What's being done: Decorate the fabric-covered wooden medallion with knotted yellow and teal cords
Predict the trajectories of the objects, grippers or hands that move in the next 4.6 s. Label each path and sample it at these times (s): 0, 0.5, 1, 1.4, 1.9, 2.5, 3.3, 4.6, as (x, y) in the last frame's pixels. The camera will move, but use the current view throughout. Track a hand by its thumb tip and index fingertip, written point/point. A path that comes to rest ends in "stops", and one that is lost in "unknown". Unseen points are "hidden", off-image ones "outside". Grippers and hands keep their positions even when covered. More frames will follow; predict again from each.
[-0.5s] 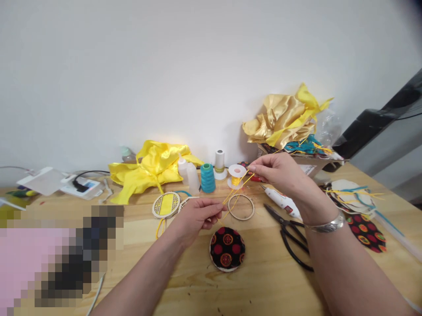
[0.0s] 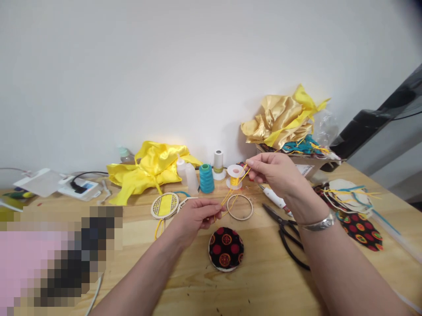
yellow cord: (235, 189) (234, 190) (231, 195) (220, 197) (217, 192) (204, 218) (227, 213) (234, 203)
left hand: (223, 206)/(225, 210) (226, 209)/(229, 215) (207, 193)/(209, 177) (224, 198)/(230, 209) (218, 195)/(220, 199) (184, 178)/(185, 181) (199, 216)/(201, 226) (205, 222)/(210, 231)
right hand: (245, 162)/(248, 169) (243, 161)/(247, 166) (227, 180)/(233, 187) (219, 191)/(222, 197) (221, 178)/(220, 192) (231, 191)/(220, 191) (250, 170)/(247, 176) (257, 160)/(254, 168)

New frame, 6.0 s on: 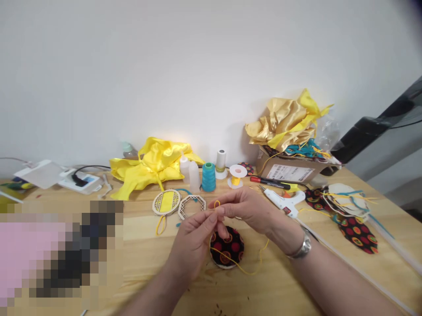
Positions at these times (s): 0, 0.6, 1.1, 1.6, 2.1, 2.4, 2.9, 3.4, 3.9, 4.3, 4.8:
yellow cord: (221, 253) (224, 222) (227, 214) (228, 222) (228, 226) (226, 226) (225, 223) (224, 224) (228, 224) stops
left hand: (219, 213)/(225, 227) (227, 219)/(230, 225) (227, 220)/(230, 225) (225, 220)/(231, 231) (229, 224)/(235, 243) (226, 220)/(234, 228) (226, 218)/(231, 225) (224, 216)/(230, 215) (227, 218)/(230, 219) (227, 220)/(231, 227) (226, 218)/(231, 218)
right hand: (214, 212)/(213, 220) (231, 182)/(231, 191) (248, 166)/(247, 176) (256, 183)/(246, 182) (231, 223)/(226, 230) (233, 215)/(234, 224) (231, 210)/(234, 220) (228, 209)/(232, 219) (231, 203)/(229, 208) stops

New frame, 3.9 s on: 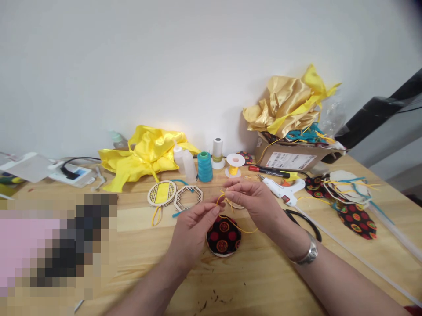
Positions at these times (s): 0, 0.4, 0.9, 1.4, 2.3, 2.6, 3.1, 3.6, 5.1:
yellow cord: (223, 214) (222, 214) (221, 216) (225, 216) (236, 216) (232, 222) (222, 217) (220, 227) (219, 198)
left hand: (221, 208)/(225, 209) (221, 210)/(225, 217) (221, 208)/(226, 209) (227, 212)/(237, 220) (239, 229)/(242, 235) (216, 208)/(218, 200) (221, 209)/(222, 208) (216, 204)/(216, 208) (204, 197)/(204, 200)
right hand: (225, 193)/(223, 198) (224, 194)/(225, 202) (225, 192)/(224, 199) (230, 185)/(227, 189) (246, 169)/(251, 180) (231, 184)/(236, 193) (216, 203)/(217, 208) (217, 207)/(220, 218) (242, 188)/(255, 198)

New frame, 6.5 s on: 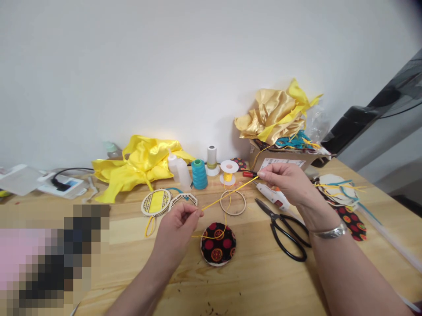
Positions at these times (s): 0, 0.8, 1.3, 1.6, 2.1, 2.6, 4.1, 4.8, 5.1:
yellow cord: (219, 200) (213, 224) (211, 220) (212, 218) (210, 216) (212, 217) (212, 232) (213, 232) (213, 235)
left hand: (203, 209)/(200, 214) (210, 218)/(205, 209) (205, 213)/(204, 202) (206, 214)/(211, 210) (206, 220)/(217, 214) (210, 216)/(218, 227) (212, 213)/(215, 215) (208, 209)/(212, 218) (211, 212)/(213, 219)
right hand: (257, 173)/(261, 179) (216, 214)/(200, 204) (215, 213)/(217, 223) (215, 206)/(221, 216) (211, 208)/(216, 219) (207, 212)/(210, 214) (210, 209)/(210, 213) (210, 209)/(212, 215) (211, 210)/(212, 218)

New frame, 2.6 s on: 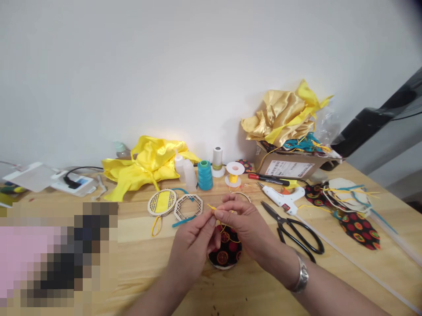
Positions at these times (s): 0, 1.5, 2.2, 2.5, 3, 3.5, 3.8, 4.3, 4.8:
yellow cord: (219, 219) (219, 234) (220, 235) (220, 237) (220, 236) (219, 237) (217, 243) (215, 237) (216, 231)
left hand: (217, 218)/(225, 229) (219, 215)/(222, 217) (215, 211)/(219, 220) (218, 214)/(220, 221) (217, 214)/(218, 221) (217, 218)/(221, 220) (219, 217)/(222, 222) (219, 219)/(220, 230) (219, 220)/(222, 230)
right hand: (215, 214)/(217, 216) (217, 211)/(218, 214) (217, 211)/(219, 217) (218, 212)/(219, 220) (219, 212)/(219, 219) (219, 212)/(221, 219) (220, 211)/(222, 217) (220, 211)/(221, 218) (225, 206)/(223, 202)

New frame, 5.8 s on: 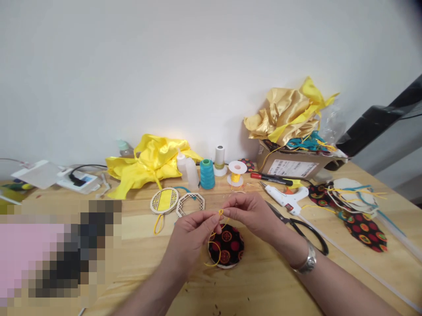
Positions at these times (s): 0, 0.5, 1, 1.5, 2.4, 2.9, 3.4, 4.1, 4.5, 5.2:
yellow cord: (216, 233) (213, 233) (214, 233) (213, 233) (213, 232) (212, 233) (212, 233) (212, 234) (211, 240) (211, 241)
left hand: (222, 216)/(223, 227) (219, 215)/(219, 227) (220, 215)/(221, 208) (218, 216)/(221, 217) (218, 212)/(218, 217) (215, 211)/(216, 213) (216, 210)/(216, 213) (216, 210)/(214, 217) (216, 212)/(216, 217) (216, 212)/(217, 212)

